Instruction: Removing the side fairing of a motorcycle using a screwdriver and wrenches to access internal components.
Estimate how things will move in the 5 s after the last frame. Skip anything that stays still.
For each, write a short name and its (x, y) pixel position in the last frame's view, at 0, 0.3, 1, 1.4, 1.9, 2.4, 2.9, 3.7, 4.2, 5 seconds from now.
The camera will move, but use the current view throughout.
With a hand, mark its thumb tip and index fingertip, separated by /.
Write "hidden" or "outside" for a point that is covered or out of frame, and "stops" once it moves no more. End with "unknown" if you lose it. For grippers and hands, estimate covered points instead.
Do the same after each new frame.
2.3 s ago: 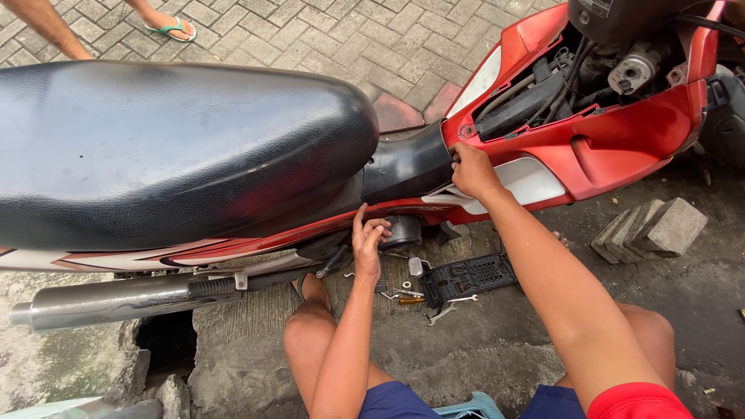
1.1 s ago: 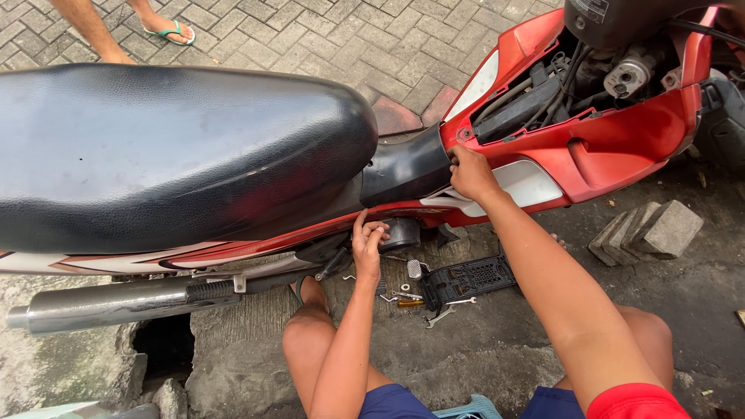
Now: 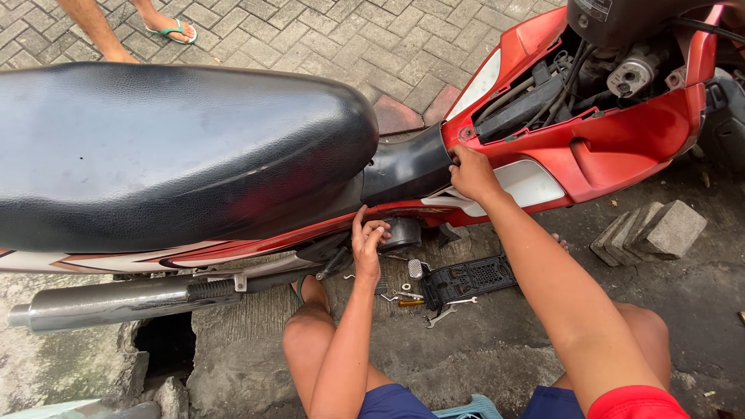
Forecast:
left hand: (380, 229)/(362, 206) (381, 230)/(363, 206) (381, 230)/(363, 207) (381, 229)/(363, 206) (382, 229)/(364, 206) (387, 231)/(364, 205) (392, 237)/(386, 216) (464, 188)/(452, 117) (449, 186)/(440, 120) (452, 182)/(430, 111)
right hand: (452, 168)/(448, 155) (453, 167)/(448, 154) (452, 168)/(448, 154) (453, 167)/(448, 154) (456, 165)/(453, 157) (457, 175)/(453, 156) (498, 165)/(495, 152) (482, 173)/(488, 119) stops

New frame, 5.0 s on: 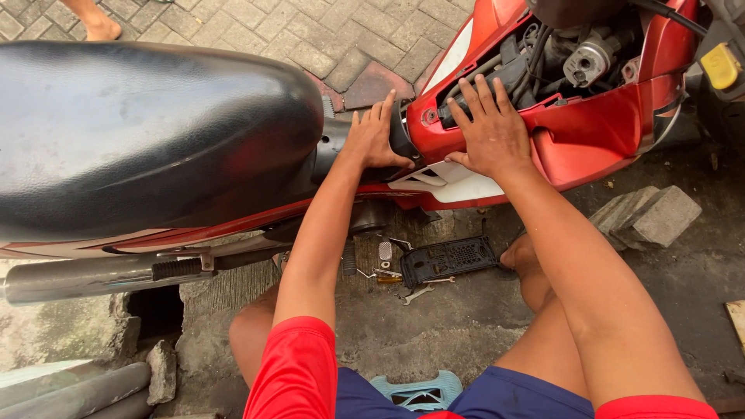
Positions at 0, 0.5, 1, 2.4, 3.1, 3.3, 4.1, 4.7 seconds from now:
left hand: (414, 166)/(392, 90) (379, 185)/(382, 112) (396, 183)/(387, 107) (412, 173)/(404, 102) (414, 173)/(406, 99) (412, 172)/(405, 100) (416, 174)/(405, 104) (358, 195)/(350, 127)

